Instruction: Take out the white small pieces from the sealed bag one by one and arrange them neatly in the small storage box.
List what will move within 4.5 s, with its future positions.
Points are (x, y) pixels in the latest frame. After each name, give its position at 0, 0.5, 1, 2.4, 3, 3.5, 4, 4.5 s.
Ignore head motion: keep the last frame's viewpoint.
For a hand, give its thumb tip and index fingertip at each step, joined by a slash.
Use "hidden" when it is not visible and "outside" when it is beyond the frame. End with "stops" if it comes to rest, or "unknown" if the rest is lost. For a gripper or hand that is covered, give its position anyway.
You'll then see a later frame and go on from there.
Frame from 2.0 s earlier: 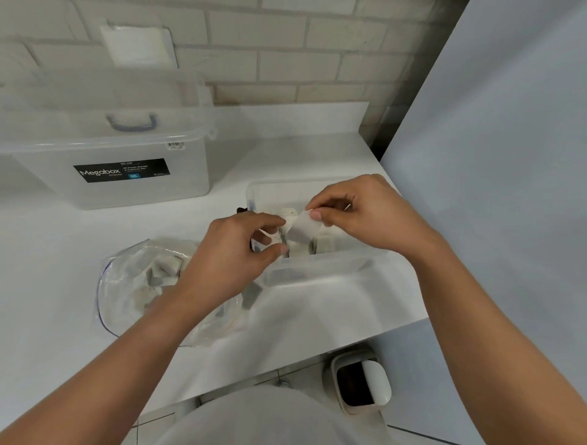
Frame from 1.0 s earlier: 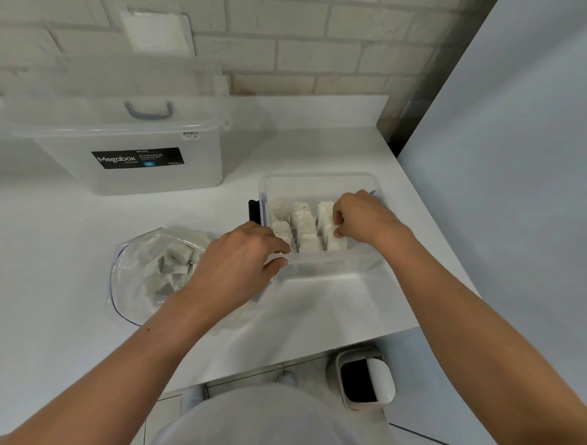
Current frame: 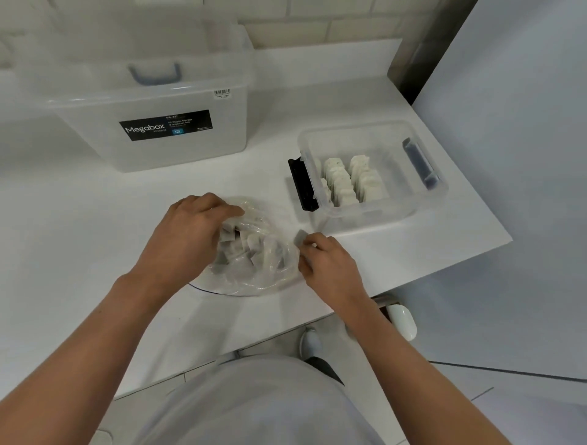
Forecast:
clear plastic zip bag: (243, 250) (267, 236) (267, 236) (267, 236) (225, 244) (230, 237) (232, 230) (224, 230)
white tea bag: (301, 239) (339, 221) (371, 179) (375, 196) stops
left hand: (204, 231)/(235, 213) (282, 210)/(297, 176) (379, 188)/(381, 183) (293, 202)/(297, 189) (197, 265)/(203, 224) (197, 256)/(213, 207) (201, 254)/(210, 203) (211, 249)/(211, 203)
right hand: (303, 257)/(307, 257) (364, 225)/(361, 225) (408, 169)/(404, 149) (376, 165)/(371, 163) (267, 243)/(246, 237) (236, 227)/(246, 222) (219, 213)/(228, 216) (242, 229)/(243, 217)

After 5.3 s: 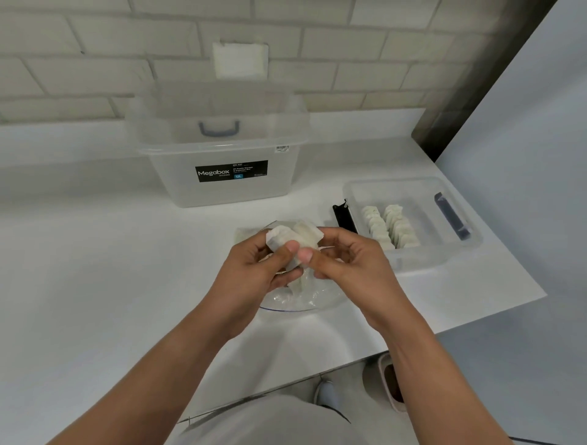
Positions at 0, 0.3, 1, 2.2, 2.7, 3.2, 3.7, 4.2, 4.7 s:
white tea bag: (308, 234) (331, 225) (349, 210) (436, 186) (427, 206) (418, 212) stops
white tea bag: hidden hidden hidden hidden hidden hidden hidden (400, 233) (415, 220)
white tea bag: (284, 242) (305, 242) (312, 225) (350, 227) (346, 226) (348, 230) (358, 235) (376, 234) (372, 229)
left hand: (293, 243)/(303, 234) (307, 241)/(318, 233) (313, 226)/(322, 217) (365, 241)/(363, 227) (363, 238)/(361, 225) (365, 242)/(362, 228) (375, 246)/(365, 230) (393, 245)/(391, 229) (391, 237)/(389, 225)
right hand: (300, 249)/(303, 235) (331, 225)/(331, 222) (356, 216)/(360, 210) (437, 179)/(431, 171) (431, 192)/(424, 195) (426, 204)/(424, 205) (422, 199)/(425, 195) (409, 232)/(403, 223) (432, 223)/(431, 208)

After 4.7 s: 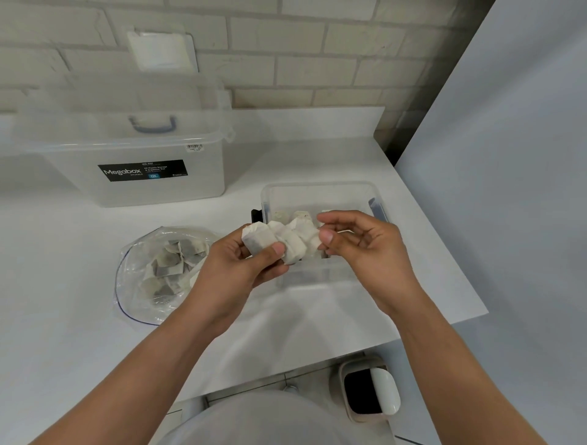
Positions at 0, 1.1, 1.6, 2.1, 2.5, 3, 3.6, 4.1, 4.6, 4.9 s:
white tea bag: (305, 230) (308, 240) (359, 192) (351, 225) (346, 221) (346, 218) hidden hidden hidden hidden
white tea bag: (292, 247) (298, 258) (284, 246) (268, 246) (268, 245) (278, 248) (307, 243) (324, 252) (348, 221) (350, 221)
white tea bag: (260, 239) (282, 248) (262, 235) (243, 235) (245, 238) (256, 242) (276, 244) (295, 245) (278, 240) (266, 239)
left hand: (280, 248)/(282, 235) (290, 255)/(300, 243) (273, 247)/(279, 233) (256, 246)/(261, 234) (256, 249)/(261, 235) (267, 255)/(272, 239) (289, 258)/(294, 240) (303, 257)/(308, 255) (281, 253)/(287, 236) (272, 255)/(276, 240)
right hand: (324, 234)/(321, 218) (317, 239)/(311, 230) (373, 187)/(366, 184) (371, 212)/(362, 214) (372, 211)/(361, 215) (369, 216)/(365, 217) (313, 236)/(310, 232) (330, 239)/(328, 236) (375, 191)/(365, 196) (375, 212)/(365, 216)

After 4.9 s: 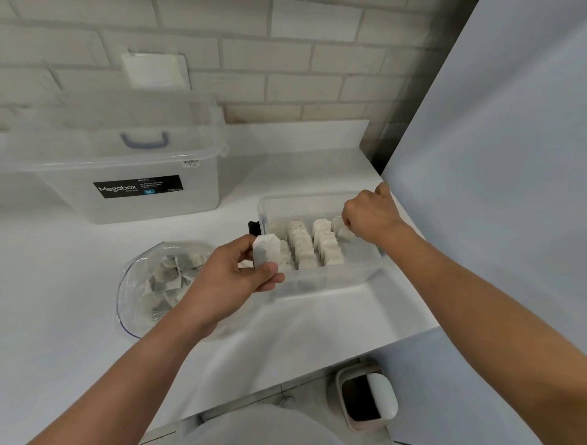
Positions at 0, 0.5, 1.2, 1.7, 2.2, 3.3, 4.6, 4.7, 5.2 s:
clear plastic zip bag: (172, 284) (172, 284) (172, 284) (172, 284) (172, 284) (183, 291) (167, 301) (175, 301) (175, 301)
white tea bag: (267, 250) (276, 248) (318, 251) (347, 233) (344, 239) (314, 241) stops
white tea bag: hidden hidden hidden hidden hidden (189, 296) (170, 296) (164, 295) (147, 282)
white tea bag: hidden hidden hidden hidden hidden hidden (155, 292) (150, 289) (123, 281)
left hand: (273, 265)/(276, 251) (281, 264)/(279, 259) (312, 265)/(312, 249) (301, 270)/(303, 265) (303, 266)/(305, 261) (141, 319)/(158, 266) (158, 312)/(162, 275) (152, 304)/(152, 268) (144, 289)/(151, 287)
right hand: (367, 220)/(358, 224) (361, 224)/(353, 226) (330, 238)/(324, 237) (364, 215)/(354, 222) (361, 223)/(357, 233) (201, 298)/(198, 298) (179, 287)/(164, 283) (174, 281)/(157, 276) (148, 268)/(134, 252)

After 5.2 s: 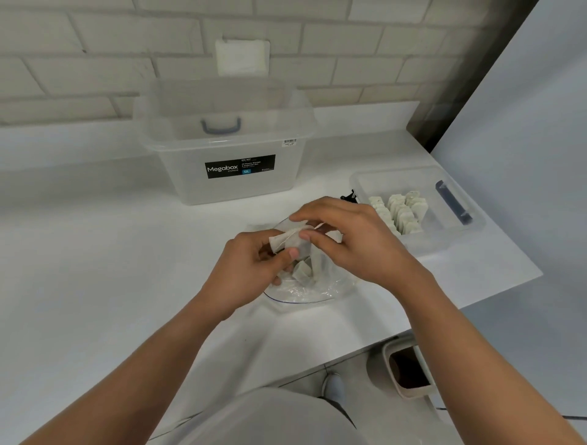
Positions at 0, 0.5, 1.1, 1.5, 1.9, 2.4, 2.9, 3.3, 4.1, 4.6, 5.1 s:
white tea bag: (299, 243) (299, 235) (308, 238) (336, 237) (442, 183) (429, 213) (422, 216) (454, 205) (454, 205) hidden hidden
white tea bag: (281, 242) (274, 232) (278, 238) (303, 236) (358, 223) (394, 217) (398, 218) (411, 215) (460, 184) (431, 212) (428, 214)
left hand: (295, 249)/(300, 248) (284, 225)/(299, 229) (296, 244)/(300, 233) (311, 235)/(322, 235) (360, 223)/(361, 220) (399, 223)/(392, 221) (403, 232)/(399, 225) (417, 230)/(410, 220) (426, 243)/(417, 228) (399, 241)/(407, 237) (400, 241)/(410, 237)
right hand: (305, 230)/(294, 215) (306, 233)/(307, 208) (313, 232)/(312, 220) (350, 232)/(339, 225) (459, 166)/(455, 165) (442, 197)/(434, 203) (437, 201)/(434, 210) (448, 172)/(440, 171) (462, 176)/(454, 174) (447, 199)/(442, 207) (441, 206)/(444, 209)

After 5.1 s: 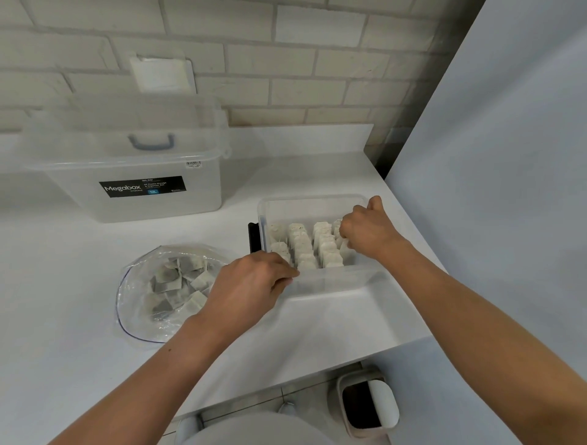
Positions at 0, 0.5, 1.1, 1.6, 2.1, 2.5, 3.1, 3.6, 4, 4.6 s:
white tea bag: hidden hidden hidden hidden hidden (162, 295) (136, 271) (151, 269) (159, 252) (156, 273)
white tea bag: hidden hidden hidden hidden hidden hidden (124, 280) (83, 254) (124, 302) (145, 309)
left hand: (287, 278)/(297, 275) (215, 277)/(223, 269) (118, 307)/(137, 265) (122, 314)/(148, 263) (133, 320)/(152, 265) (142, 321)/(150, 266) (115, 279)/(119, 261) (69, 252)/(72, 256) (110, 293)/(121, 288) (134, 295)/(150, 289)
right hand: (363, 238)/(361, 242) (280, 244)/(277, 237) (186, 295)/(195, 298) (201, 300)/(190, 289) (194, 297)/(184, 297) (167, 290)/(169, 286) (142, 275)/(148, 269) (157, 280)/(160, 262) (152, 269)/(165, 260) (164, 265)/(162, 260)

